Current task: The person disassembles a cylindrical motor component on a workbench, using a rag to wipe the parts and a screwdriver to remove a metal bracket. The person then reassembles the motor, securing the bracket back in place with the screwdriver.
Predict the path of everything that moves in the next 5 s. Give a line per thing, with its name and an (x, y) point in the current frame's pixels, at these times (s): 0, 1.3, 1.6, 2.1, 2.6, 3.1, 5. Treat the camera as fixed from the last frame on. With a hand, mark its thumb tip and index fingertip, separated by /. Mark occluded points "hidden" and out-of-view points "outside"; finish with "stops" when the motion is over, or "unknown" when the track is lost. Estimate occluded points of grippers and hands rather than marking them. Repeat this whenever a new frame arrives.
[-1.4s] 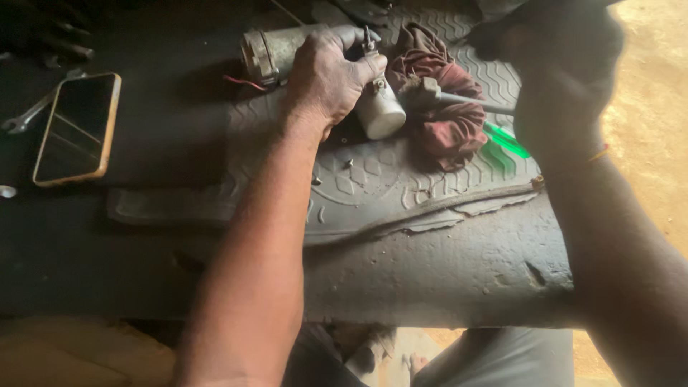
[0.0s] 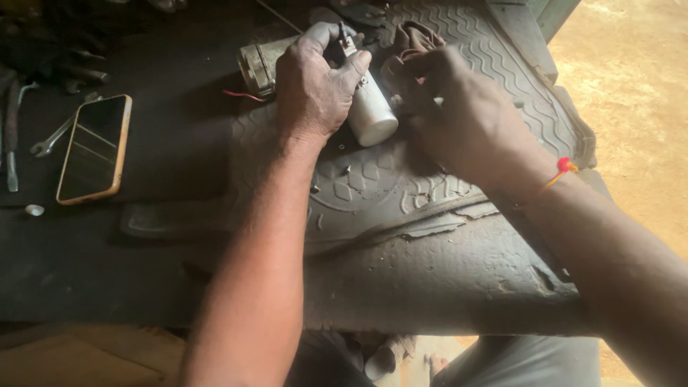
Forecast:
hacksaw blade: (516, 218) (543, 163) (556, 163) (562, 156) (558, 158) (553, 158) (559, 162)
left hand: (366, 57)/(351, 39) (369, 63)/(354, 50) (369, 62)/(353, 48) (372, 62)/(352, 53) stops
right hand: (409, 103)/(420, 71) (407, 129)/(389, 107) (408, 138)/(383, 106) (405, 139)/(406, 126) (403, 112)/(395, 101) (402, 115)/(394, 102) (402, 117)/(399, 109)

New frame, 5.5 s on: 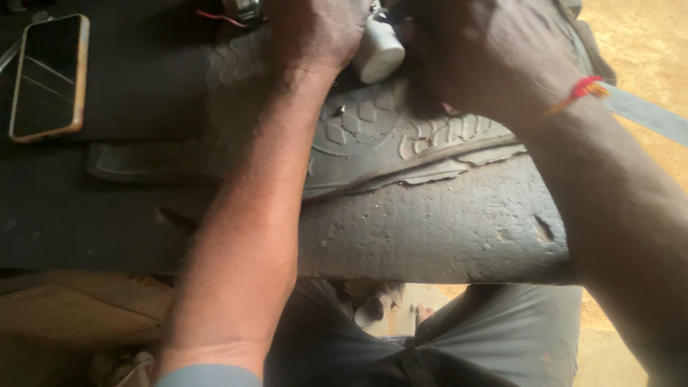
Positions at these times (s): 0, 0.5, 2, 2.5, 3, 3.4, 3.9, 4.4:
hacksaw blade: (604, 95) (606, 91) (574, 58) (556, 21) outside outside outside outside
right hand: (411, 36)/(407, 18) (408, 36)/(393, 24) (421, 28)/(413, 2) (414, 13)/outside (410, 2)/outside (411, 6)/outside outside (410, 11)/outside

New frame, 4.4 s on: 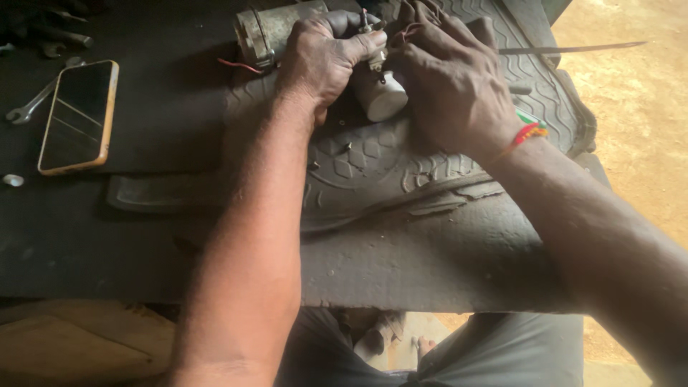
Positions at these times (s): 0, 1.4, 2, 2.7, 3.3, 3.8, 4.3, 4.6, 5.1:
hacksaw blade: (512, 52) (519, 55) (544, 58) (507, 31) (502, 34) (510, 30) (514, 25) (527, 15) (519, 24)
left hand: (384, 36)/(382, 32) (382, 38)/(381, 37) (384, 43)/(377, 41) (387, 46)/(382, 44) (395, 39)/(388, 48) stops
right hand: (408, 77)/(396, 68) (410, 90)/(401, 77) (434, 72)/(428, 58) (400, 80)/(393, 71) (399, 89)/(380, 75) (405, 89)/(389, 76) (408, 101)/(393, 88) (416, 98)/(401, 74) (416, 97)/(404, 86)

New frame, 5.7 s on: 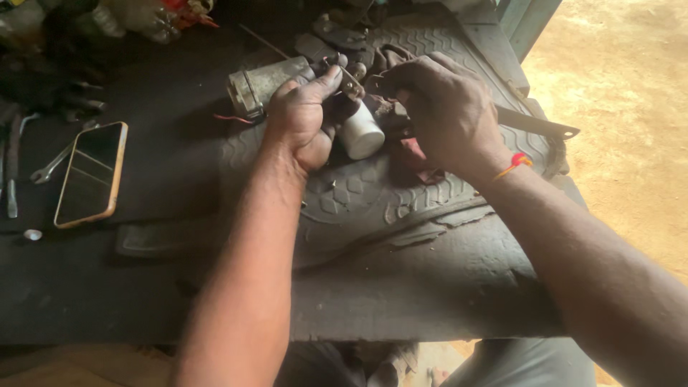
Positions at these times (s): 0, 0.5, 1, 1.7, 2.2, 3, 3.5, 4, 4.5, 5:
white cylindrical capacitor with wired terminal bracket: (357, 123) (335, 97) (343, 112) (352, 125) (347, 123) (343, 120) (337, 121) (341, 125) (341, 123) (341, 114)
hacksaw blade: (503, 116) (462, 133) (459, 142) (471, 145) (459, 143) (458, 151) (451, 148) (454, 152) (510, 148) (515, 146)
left hand: (334, 70)/(341, 62) (308, 55)/(331, 62) (259, 40)/(329, 46) (262, 39)/(334, 55) (267, 37)/(338, 51) (261, 42)/(333, 55) (261, 46)/(321, 57) (264, 50)/(326, 68) (318, 66)/(336, 67) (331, 105)/(321, 76)
right hand: (403, 95)/(389, 82) (361, 119)/(345, 110) (354, 114)/(338, 109) (360, 105)/(351, 89) (352, 109)/(338, 109) (343, 111)/(335, 107) (343, 117)/(334, 111) (341, 117)/(336, 112) (401, 79)/(387, 78) (397, 110)/(388, 77)

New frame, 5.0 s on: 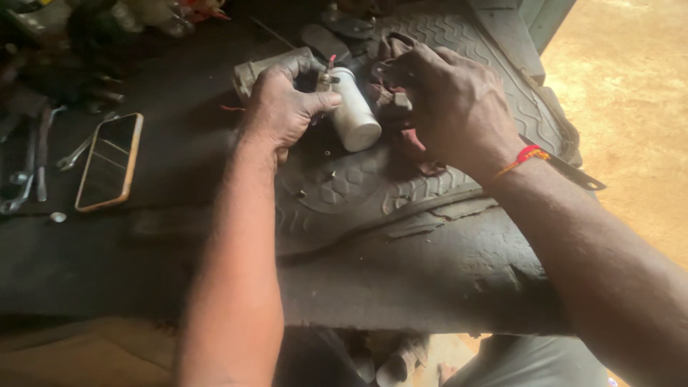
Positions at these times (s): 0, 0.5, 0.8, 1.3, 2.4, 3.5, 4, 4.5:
white cylindrical capacitor with wired terminal bracket: (350, 110) (351, 110) (355, 110) (353, 110) (363, 113) stops
hacksaw blade: (525, 142) (521, 139) (508, 127) (496, 94) (494, 88) (474, 86) (470, 85) (461, 88)
left hand: (341, 100)/(331, 72) (329, 93)/(330, 56) (334, 88)/(337, 65) (339, 74)/(343, 62) (343, 94)/(357, 82) (337, 89)/(355, 81) stops
right hand: (404, 105)/(395, 72) (399, 102)/(392, 77) (394, 128)/(391, 120) (401, 123)/(393, 111) (399, 123)/(385, 97) (390, 106)/(378, 88) (387, 96)/(382, 92) (382, 104)/(367, 99)

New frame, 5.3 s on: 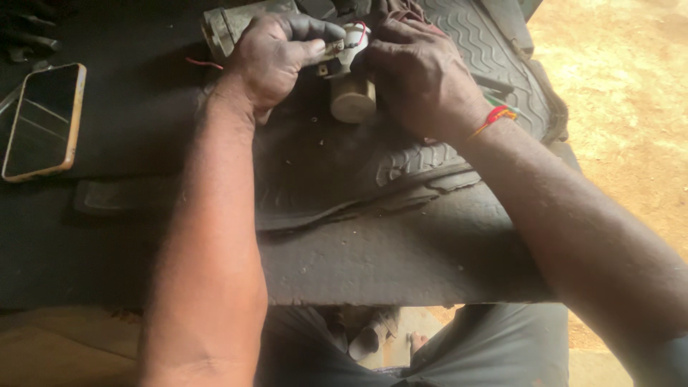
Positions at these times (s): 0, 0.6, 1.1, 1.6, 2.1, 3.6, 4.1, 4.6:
white cylindrical capacitor with wired terminal bracket: (351, 82) (355, 79) (358, 79) (356, 80) (356, 77) (356, 75) (351, 71) (342, 71)
hacksaw blade: hidden hidden hidden (507, 72) (488, 52) (488, 46) (544, 57) (531, 78)
left hand: (324, 47)/(345, 36) (328, 49)/(349, 39) (330, 43)/(349, 38) (326, 32)/(343, 24) (334, 35)/(352, 44) (338, 42)/(355, 46) (310, 26)/(324, 14) outside
right hand: (377, 73)/(365, 65) (382, 81)/(375, 69) (392, 83)/(382, 69) (398, 65)/(391, 34) (383, 54)/(369, 23) (377, 50)/(376, 24) outside (429, 32)/outside

